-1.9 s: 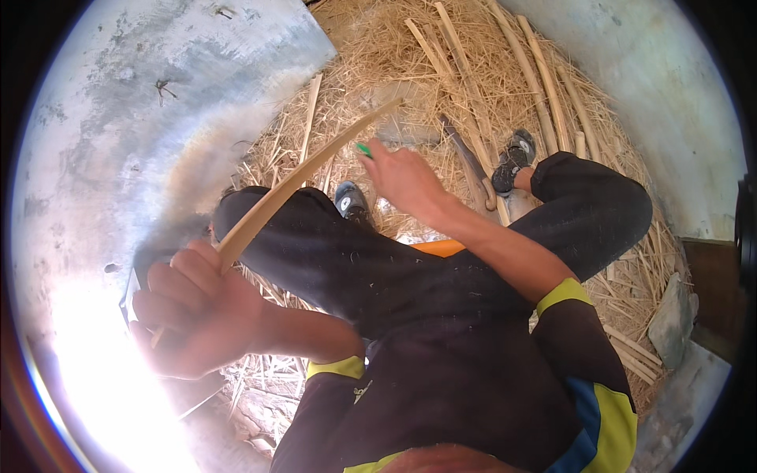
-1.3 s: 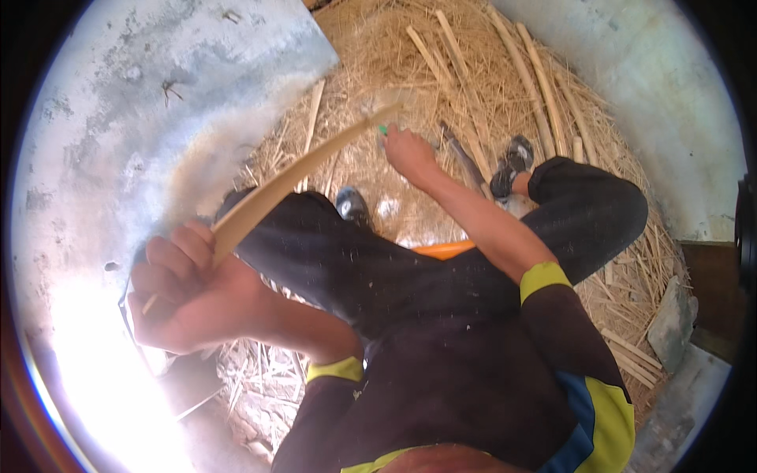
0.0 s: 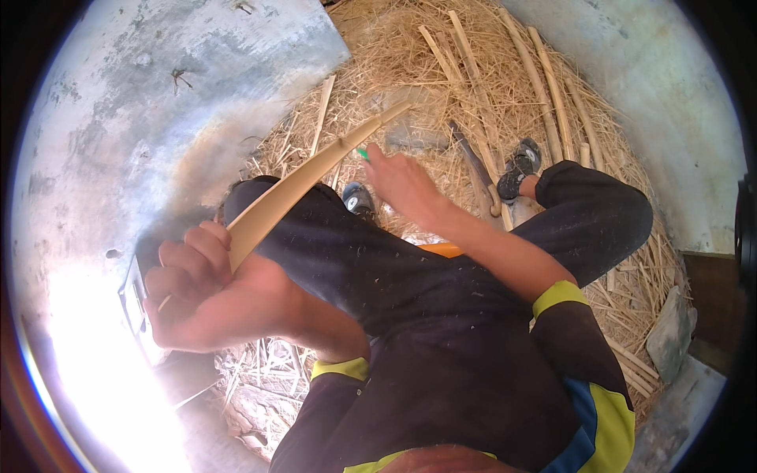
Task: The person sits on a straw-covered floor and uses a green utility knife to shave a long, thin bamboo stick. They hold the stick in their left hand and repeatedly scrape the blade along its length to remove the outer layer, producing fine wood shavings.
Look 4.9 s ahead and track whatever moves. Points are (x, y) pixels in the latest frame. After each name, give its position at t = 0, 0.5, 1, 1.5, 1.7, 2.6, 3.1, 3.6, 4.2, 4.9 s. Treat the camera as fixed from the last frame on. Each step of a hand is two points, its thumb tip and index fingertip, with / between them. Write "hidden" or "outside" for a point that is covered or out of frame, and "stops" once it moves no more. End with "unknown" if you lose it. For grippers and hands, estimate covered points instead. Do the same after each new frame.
long thin bamboo strip: (307, 176) (293, 176) (292, 180) (294, 175) (295, 173) (314, 170) (310, 170) (313, 169) (328, 164) (317, 185)
green utility knife: (363, 154) (339, 153) (345, 162) (344, 159) (386, 145) (370, 160) (370, 155) (378, 140) (432, 128) (357, 184)
left hand: (151, 297)/(193, 305) (144, 280)/(178, 293) (146, 284)/(181, 296) (143, 288)/(182, 298) (146, 289)/(186, 301) (152, 315)/(200, 310) (149, 307)/(196, 308) (149, 307)/(202, 310) (162, 321)/(214, 322) (179, 316)/(230, 326)
right hand: (365, 170)/(374, 160) (345, 168)/(356, 158) (357, 172)/(366, 164) (357, 170)/(366, 163) (383, 158)/(391, 153) (374, 167)/(383, 157) (383, 161)/(392, 157) (388, 146)/(397, 141) (435, 136)/(438, 134) (364, 200)/(378, 191)

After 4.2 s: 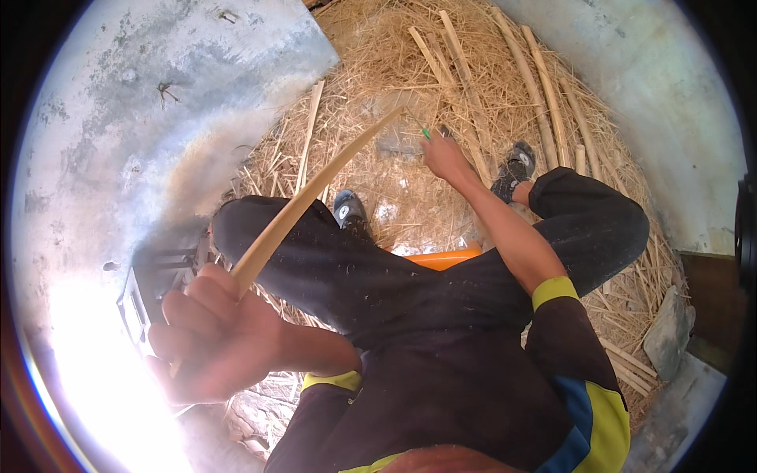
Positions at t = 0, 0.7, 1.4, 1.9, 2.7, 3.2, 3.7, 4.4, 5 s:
long thin bamboo strip: (307, 195) (295, 223) (285, 237) (295, 226) (292, 213) (294, 214) (284, 227) (288, 230) (279, 236)
green utility knife: (427, 134) (344, 203) (374, 193) (379, 172) (388, 150) (359, 177) (347, 228) (343, 225) (344, 202)
left hand: (157, 358)/(205, 354) (172, 356)/(220, 359) (164, 347)/(216, 342) (170, 349)/(216, 346) (158, 347)/(209, 345) (162, 354)/(209, 352) (163, 351)/(215, 349) (163, 353)/(216, 351) (160, 343)/(212, 345)
right hand: (430, 143)/(433, 140) (352, 219)/(366, 210) (373, 208)/(384, 197) (375, 189)/(387, 180) (409, 158)/(414, 154) (361, 193)/(372, 182) (340, 254)/(361, 245) (344, 233)/(362, 225) (358, 212)/(373, 204)

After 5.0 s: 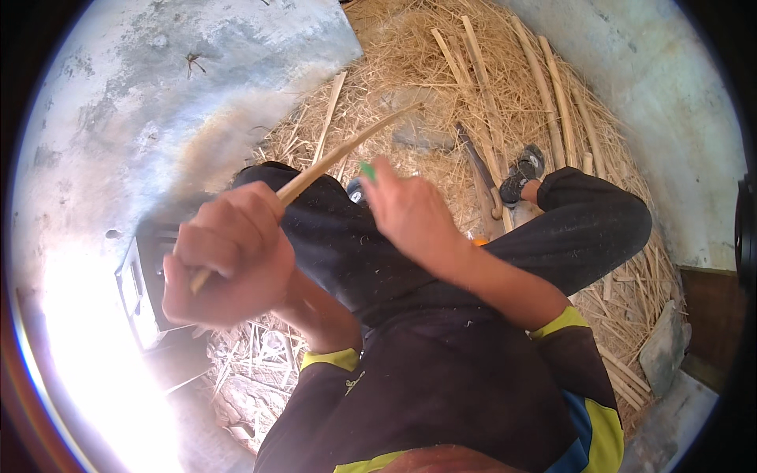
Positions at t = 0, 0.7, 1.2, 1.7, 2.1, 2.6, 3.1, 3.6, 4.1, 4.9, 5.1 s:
long thin bamboo strip: (324, 164) (344, 159) (344, 167) (337, 159) (333, 160) (338, 148) (331, 142) (325, 146) (318, 152) (316, 162) (321, 166)
green utility knife: (368, 171) (372, 179) (368, 192) (388, 169) (377, 172) (409, 151) (395, 139) (401, 136) (393, 137) (366, 170) (359, 181)
left hand: (173, 261)/(230, 274) (197, 278)/(250, 285) (194, 286)/(249, 289) (184, 275)/(235, 284) (182, 273)/(229, 284) (174, 263)/(218, 283) (166, 253)/(200, 274) (165, 251)/(197, 272) (161, 259)/(194, 283) (159, 266)/(215, 274) (169, 268)/(227, 275)
right hand: (380, 182)/(394, 176) (366, 195)/(382, 190) (373, 198)/(387, 192) (382, 183)/(395, 178) (384, 174)/(395, 171) (398, 160)/(408, 157) (389, 149)/(398, 146) (403, 144)/(411, 144) (405, 145)/(411, 143) (366, 185)/(380, 174) (367, 187)/(380, 176)

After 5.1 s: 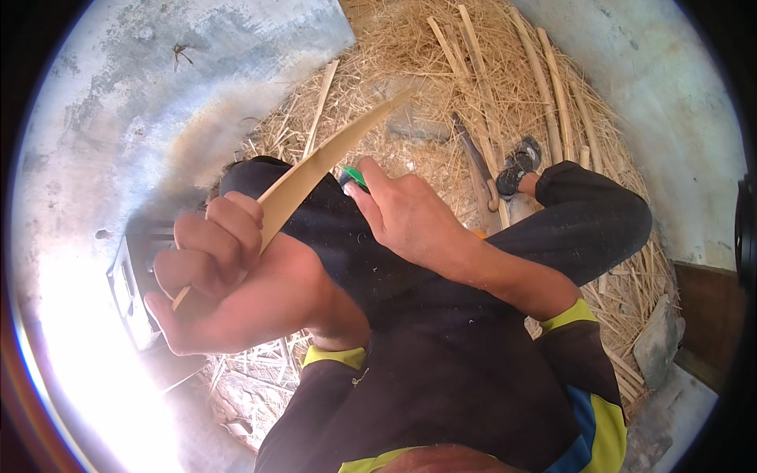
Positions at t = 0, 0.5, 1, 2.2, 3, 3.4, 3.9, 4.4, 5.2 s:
long thin bamboo strip: (316, 166) (301, 167) (313, 154) (324, 147) (324, 143) (324, 139) (299, 151) (298, 148) (307, 145)
green utility knife: (355, 176) (365, 154) (391, 126) (404, 131) (379, 127) (380, 118) (464, 130) (387, 111) (418, 113)
left hand: (150, 292)/(215, 292) (146, 274)/(198, 278) (145, 275)/(202, 279) (157, 266)/(201, 282) (151, 270)/(193, 286) (147, 259)/(184, 279) (132, 240)/(172, 252) (126, 247)/(175, 252) (130, 245)/(186, 253)
right hand: (363, 183)/(377, 171) (368, 169)/(381, 160) (387, 140)/(399, 132) (401, 143)/(410, 139) (380, 135)/(390, 132) (380, 128)/(385, 122) (449, 142)/(452, 138) (389, 120)/(396, 113) (420, 123)/(427, 123)

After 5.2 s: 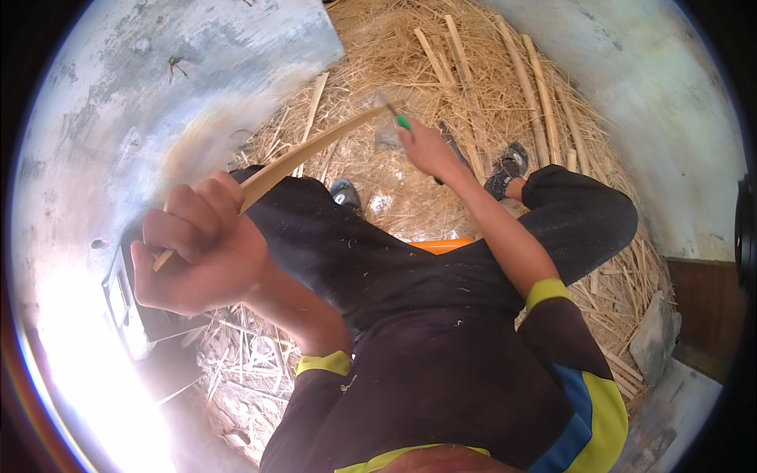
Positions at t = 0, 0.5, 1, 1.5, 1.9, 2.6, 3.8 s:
long thin bamboo strip: (296, 157) (309, 160) (311, 162) (299, 158) (294, 163) (302, 153) (308, 164)
green utility knife: (403, 123) (362, 155) (365, 148) (368, 140) (359, 142) (379, 130) (392, 121)
left hand: (136, 247)/(187, 257) (151, 263)/(204, 267) (153, 265)/(201, 272) (142, 257)/(183, 269) (148, 255)/(187, 268) (144, 249)/(181, 272) (165, 273)/(209, 285)
right hand: (406, 133)/(413, 133) (363, 167)/(376, 162) (368, 160)/(379, 156) (364, 149)/(376, 145) (371, 148)/(380, 145) (378, 137)/(388, 134) (391, 134)/(398, 134)

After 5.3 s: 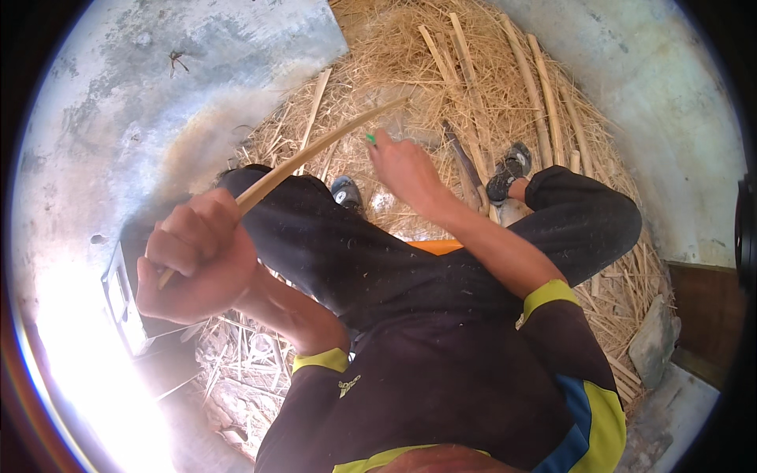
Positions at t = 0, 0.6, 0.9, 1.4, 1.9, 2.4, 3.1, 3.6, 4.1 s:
long thin bamboo strip: (296, 161) (301, 148) (297, 154) (297, 158) (307, 150) (309, 146) (311, 172) (326, 173) (297, 182)
green utility knife: (371, 140) (448, 142) (383, 127) (384, 134) (397, 128) (422, 134) (355, 182) (360, 179) (377, 160)
left hand: (148, 261)/(190, 270) (142, 258)/(187, 270) (139, 266)/(184, 276) (148, 274)/(194, 280) (152, 269)/(195, 283) (146, 266)/(189, 279) (186, 294)/(226, 295) (210, 318)/(240, 307) (183, 288)/(215, 291)
right hand: (370, 149)/(385, 149) (445, 149)/(451, 150) (382, 135)/(391, 138) (380, 144)/(390, 141) (393, 134)/(399, 133) (419, 135)/(426, 138) (363, 178)/(372, 194) (368, 180)/(377, 194) (375, 169)/(378, 175)

